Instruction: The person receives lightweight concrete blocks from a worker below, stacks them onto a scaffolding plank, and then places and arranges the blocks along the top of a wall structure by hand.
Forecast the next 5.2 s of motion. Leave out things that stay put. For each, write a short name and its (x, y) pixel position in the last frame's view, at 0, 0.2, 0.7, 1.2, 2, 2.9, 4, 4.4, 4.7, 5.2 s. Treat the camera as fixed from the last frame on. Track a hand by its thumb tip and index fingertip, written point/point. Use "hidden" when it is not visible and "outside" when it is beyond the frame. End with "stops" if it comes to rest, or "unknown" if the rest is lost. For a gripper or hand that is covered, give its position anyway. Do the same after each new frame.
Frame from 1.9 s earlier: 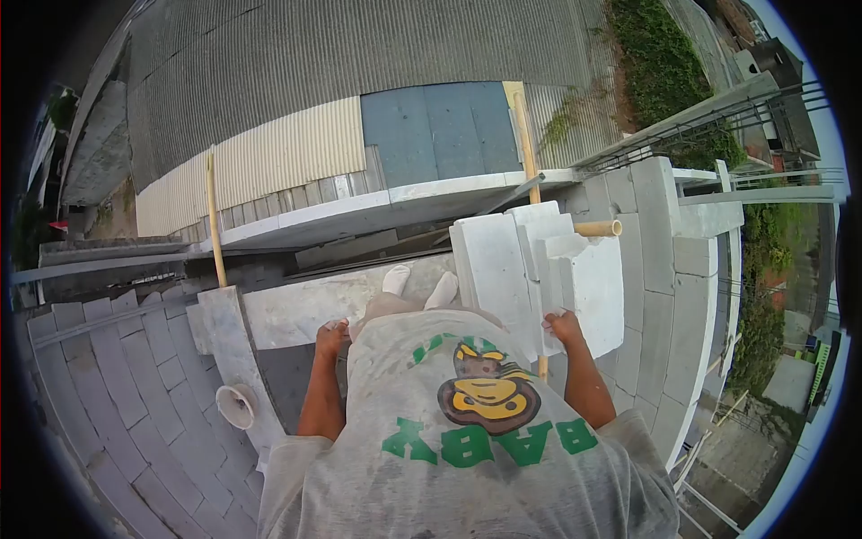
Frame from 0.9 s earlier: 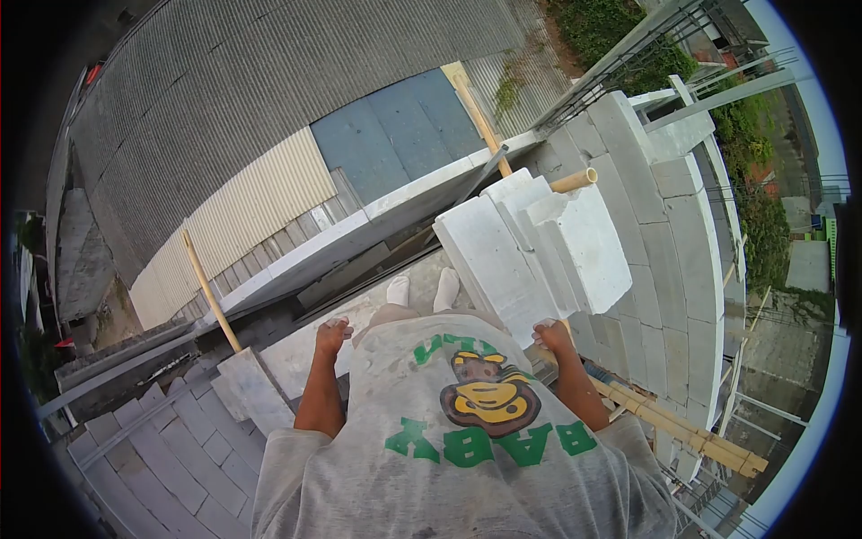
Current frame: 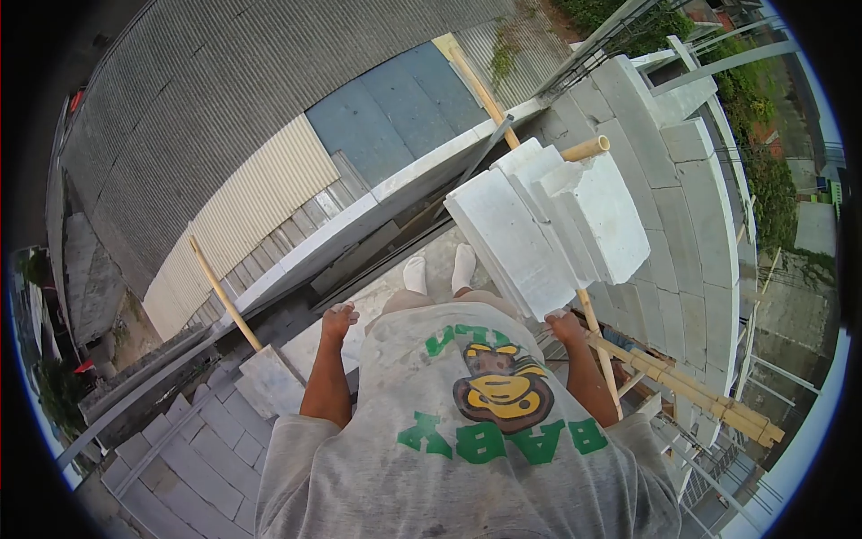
left hand: (351, 303)/(352, 309) (348, 296)/(349, 301) (346, 288)/(350, 292) (359, 268)/(357, 272) (436, 285)/(432, 287) (579, 196)/(564, 183) (610, 149)/(607, 140) stops
right hand: (546, 318)/(546, 322) (541, 310)/(540, 314) (537, 316)/(536, 320) (530, 331)/(529, 336) (584, 299)/(583, 302) (612, 224)/(632, 201) (615, 217)/(625, 206) (614, 218)/(624, 208) (615, 217)/(624, 207) (611, 227)/(625, 212)

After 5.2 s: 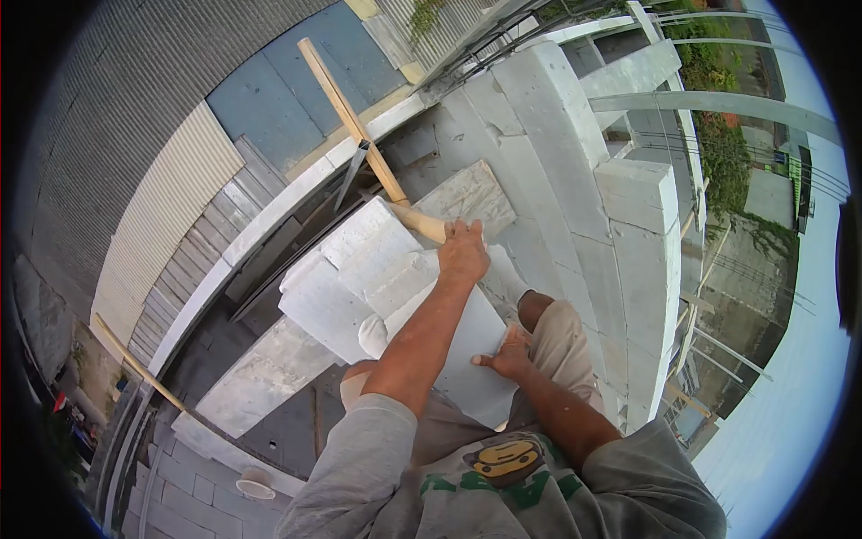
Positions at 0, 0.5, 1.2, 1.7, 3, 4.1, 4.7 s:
left hand: (482, 246)/(476, 227) (477, 249)/(475, 223) (470, 255)/(469, 230) (478, 249)/(473, 224) (486, 246)/(469, 227) (641, 141)/(606, 103) unknown
right hand: (472, 362)/(505, 322) (473, 362)/(503, 324) (648, 255)/(657, 224) (652, 254)/(683, 227) (651, 254)/(683, 225) (656, 257)/(685, 228) (657, 259)/(683, 234)

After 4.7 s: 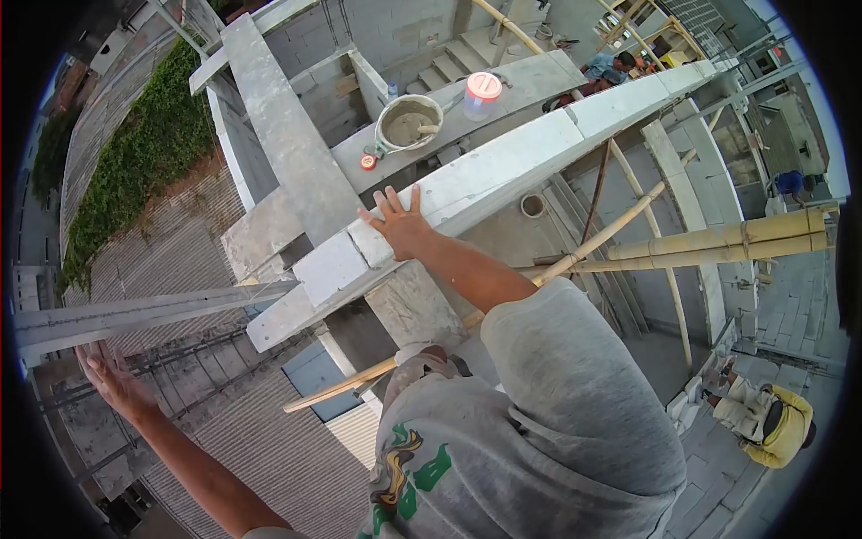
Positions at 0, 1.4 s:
left hand: (91, 357)/(83, 346) (117, 307)/(116, 299)

